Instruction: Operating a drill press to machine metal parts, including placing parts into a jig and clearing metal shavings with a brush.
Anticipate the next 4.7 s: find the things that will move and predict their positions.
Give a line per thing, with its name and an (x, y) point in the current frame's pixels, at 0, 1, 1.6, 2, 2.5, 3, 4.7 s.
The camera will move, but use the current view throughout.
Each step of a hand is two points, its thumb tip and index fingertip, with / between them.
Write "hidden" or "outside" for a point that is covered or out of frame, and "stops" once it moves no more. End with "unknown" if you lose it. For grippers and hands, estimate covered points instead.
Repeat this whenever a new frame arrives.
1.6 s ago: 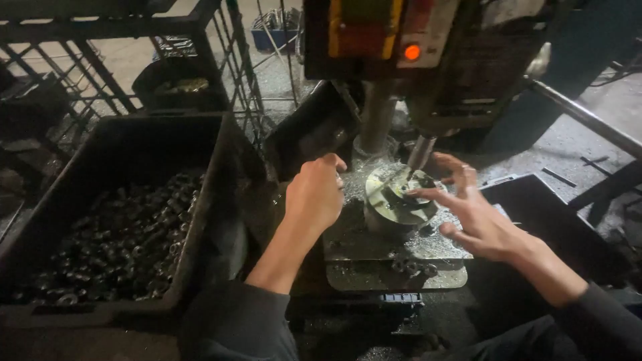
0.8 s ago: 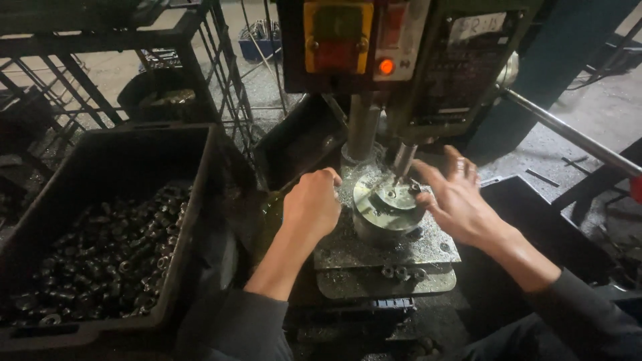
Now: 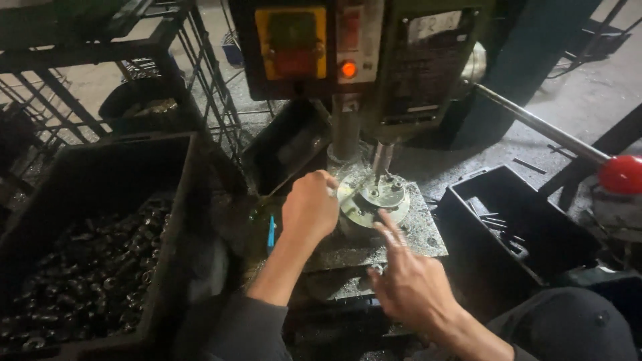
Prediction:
left hand: (323, 201)/(335, 190) (298, 205)/(313, 188) (304, 191)/(313, 177) (336, 208)/(357, 188) (344, 211)/(363, 200) (370, 202)/(363, 197) (439, 301)/(454, 275)
right hand: (369, 270)/(379, 227) (337, 289)/(331, 245) (339, 262)/(340, 243) (387, 264)/(394, 244) (393, 254)/(415, 228) (382, 269)/(389, 241) outside/(376, 335)

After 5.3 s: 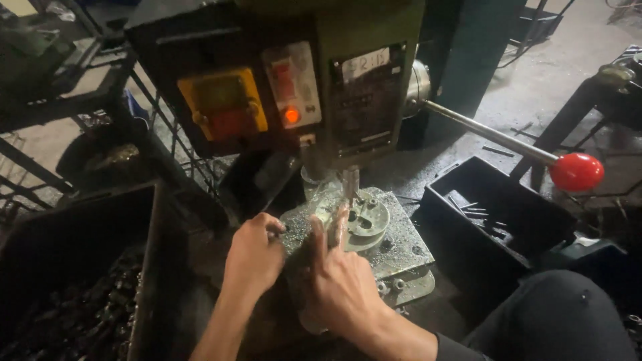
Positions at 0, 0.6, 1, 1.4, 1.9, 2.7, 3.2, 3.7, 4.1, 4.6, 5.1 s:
small metal bushing: (274, 233) (273, 231) (281, 230) (291, 228) (295, 230) (296, 232) (329, 208) (353, 212) (353, 216) stops
left hand: (271, 242)/(284, 231) (272, 239)/(281, 228) (281, 245)/(291, 229) (290, 247)/(299, 233) (293, 246)/(301, 233) (291, 249)/(301, 232) (331, 219)/(329, 191) (346, 223)/(339, 182) (343, 218)/(342, 193) (334, 215)/(333, 191) (312, 213)/(323, 183)
right hand: (304, 274)/(319, 214) (363, 251)/(362, 226) (370, 231)/(366, 212) (357, 252)/(346, 215) (357, 265)/(352, 219) (346, 238)/(354, 224) (410, 224)/(419, 223) (405, 248)/(406, 236) (408, 247)/(409, 242) (402, 252)/(401, 246) (400, 262)/(394, 248)

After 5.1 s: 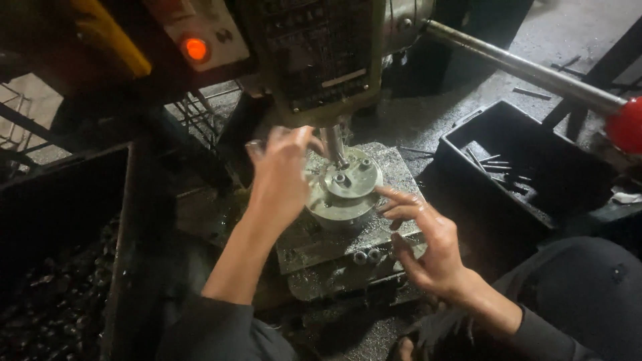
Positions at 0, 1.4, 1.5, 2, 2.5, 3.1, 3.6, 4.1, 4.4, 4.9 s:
blue toothbrush: hidden hidden (241, 216) (230, 220) (235, 224) (237, 221) (305, 219) (318, 218) (316, 215) (257, 204)
drill press feed lever with red knob: (532, 68) (532, 68) (532, 68) (532, 68) (532, 68) (532, 68) (514, 72) (417, 100) (385, 68) (501, 79)
left hand: (293, 176)/(305, 141) (254, 226)/(234, 228) (255, 252)/(228, 219) (235, 266)/(230, 233) (238, 254)/(230, 229) (247, 262)/(237, 227) (303, 253)/(309, 206) (327, 246)/(324, 205) (326, 251)/(320, 196) (259, 265)/(257, 203)
right hand: (390, 233)/(384, 217) (398, 228)/(394, 220) (399, 230)/(395, 221) (400, 232)/(396, 221) (403, 225)/(397, 215) (494, 86)/(514, 51) outside outside (528, 67)/(562, 13) (511, 179)/(590, 116)

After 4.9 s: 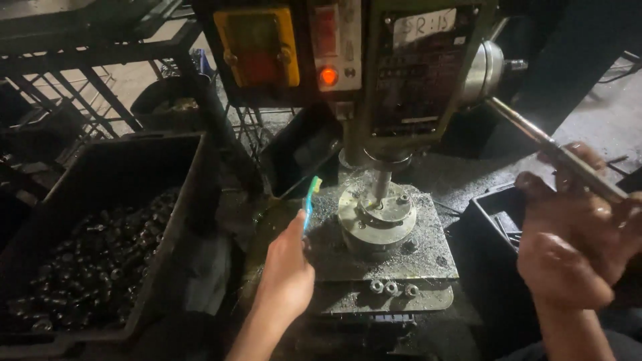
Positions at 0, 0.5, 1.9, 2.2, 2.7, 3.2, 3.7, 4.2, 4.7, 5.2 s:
blue toothbrush: (308, 209) (275, 224) (268, 256) stops
drill press feed lever with red knob: (552, 146) (464, 172) stops
left hand: (289, 265)/(299, 210) (275, 262)/(267, 225) (273, 220)/(277, 187) (275, 198)/(285, 178) (297, 155)/(298, 158) (309, 155)/(306, 150) (318, 165)/(307, 160) (305, 188)/(322, 184) unknown
right hand: (543, 243)/(622, 199) (477, 239)/(493, 212) (414, 258)/(407, 260) (412, 260)/(404, 259) (426, 277)/(438, 227) (426, 279)/(435, 228) (421, 281)/(423, 232) (417, 270)/(412, 242) (407, 272)/(402, 247) (408, 259)/(407, 224)

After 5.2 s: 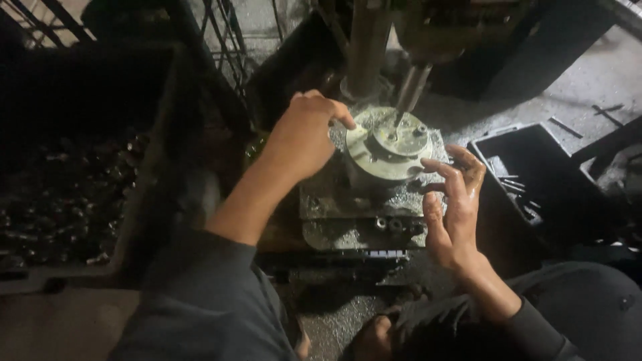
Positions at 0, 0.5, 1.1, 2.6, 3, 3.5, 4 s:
round metal jig plate: (400, 133) (400, 133) (400, 133) (400, 133) (411, 139) (407, 145) (406, 140)
left hand: (322, 138)/(351, 130) (346, 144)/(359, 128) (359, 153)/(368, 99) (319, 129)/(328, 117) (311, 129)/(321, 123) (315, 126)/(319, 121) (310, 131)/(314, 129)
right hand: (428, 194)/(426, 158) (433, 147)/(455, 109) (419, 225)/(412, 198) (641, 301)/outside (407, 196)/(395, 146) (428, 172)/(414, 136) (395, 183)/(416, 119)

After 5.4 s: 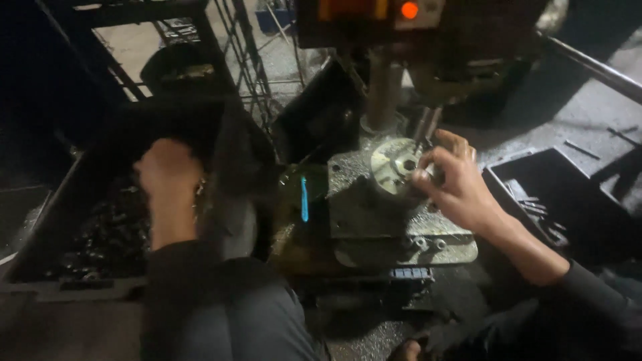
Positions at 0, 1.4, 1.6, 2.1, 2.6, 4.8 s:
blue toothbrush: (304, 199) (304, 199) (304, 199) (304, 199) hidden (378, 182)
round metal jig plate: (413, 167) (420, 172) (420, 172) (428, 165) (418, 159) (418, 159)
left hand: (184, 162)/(185, 161) (397, 170)/(399, 131) (392, 168)/(395, 132) (384, 154)/(395, 122) (352, 146)/(360, 119) (371, 209)/(385, 179)
right hand: (414, 176)/(421, 169) (460, 209)/(461, 200) (462, 207)/(462, 201) (466, 211)/(494, 178) (447, 220)/(436, 209) unknown

